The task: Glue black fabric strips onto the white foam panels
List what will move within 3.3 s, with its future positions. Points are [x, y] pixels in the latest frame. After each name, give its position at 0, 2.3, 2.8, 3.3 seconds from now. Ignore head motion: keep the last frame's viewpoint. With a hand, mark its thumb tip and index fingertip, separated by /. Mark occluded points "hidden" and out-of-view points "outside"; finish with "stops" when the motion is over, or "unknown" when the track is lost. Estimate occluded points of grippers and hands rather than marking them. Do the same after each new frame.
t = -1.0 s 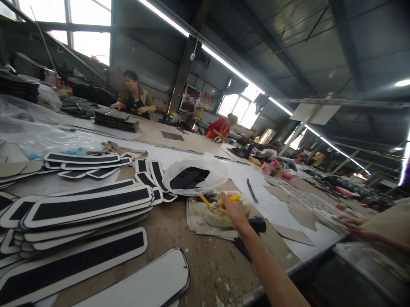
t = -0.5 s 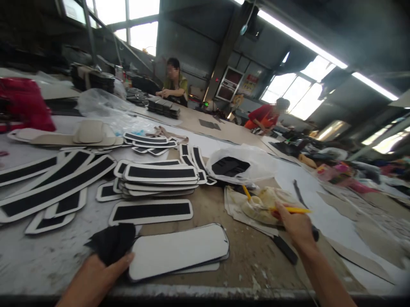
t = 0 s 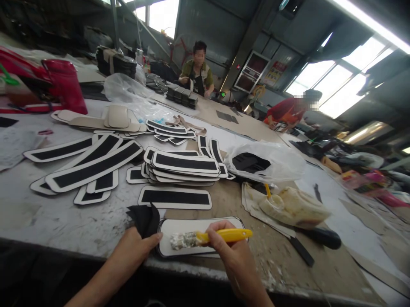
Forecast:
yellow-handled glue brush: [213, 236] [176, 275] [247, 248] [181, 223]
bunch of black fabric strips: [145, 219] hidden [113, 272] [134, 226]
black fabric strip: hidden [150, 258] [233, 263] [189, 241]
right hand: [210, 229]/[211, 232] [153, 254]/[165, 263] [217, 244]/[228, 258] [178, 234]/[185, 238]

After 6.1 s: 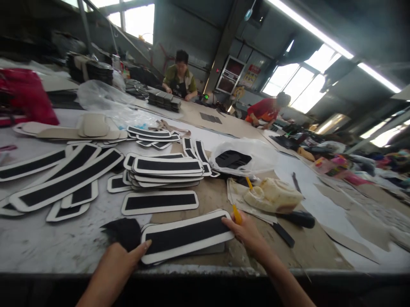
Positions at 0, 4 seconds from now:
bunch of black fabric strips: [124, 233] [86, 205]
black fabric strip: [188, 234] [154, 165]
white foam panel: [188, 235] [153, 166]
left hand: [145, 251]/[142, 252] [116, 186]/[118, 187]

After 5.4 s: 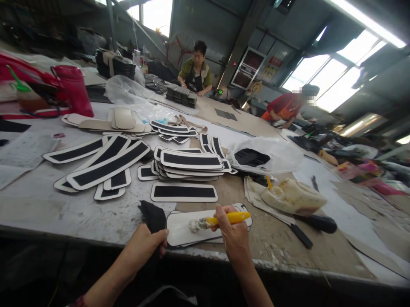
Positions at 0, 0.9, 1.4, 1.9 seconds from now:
yellow-handled glue brush: [220, 221] [261, 219] [254, 239] [219, 242]
right hand: [216, 207]/[214, 218] [254, 210]/[252, 218] [243, 229]/[240, 234] [214, 233]/[207, 242]

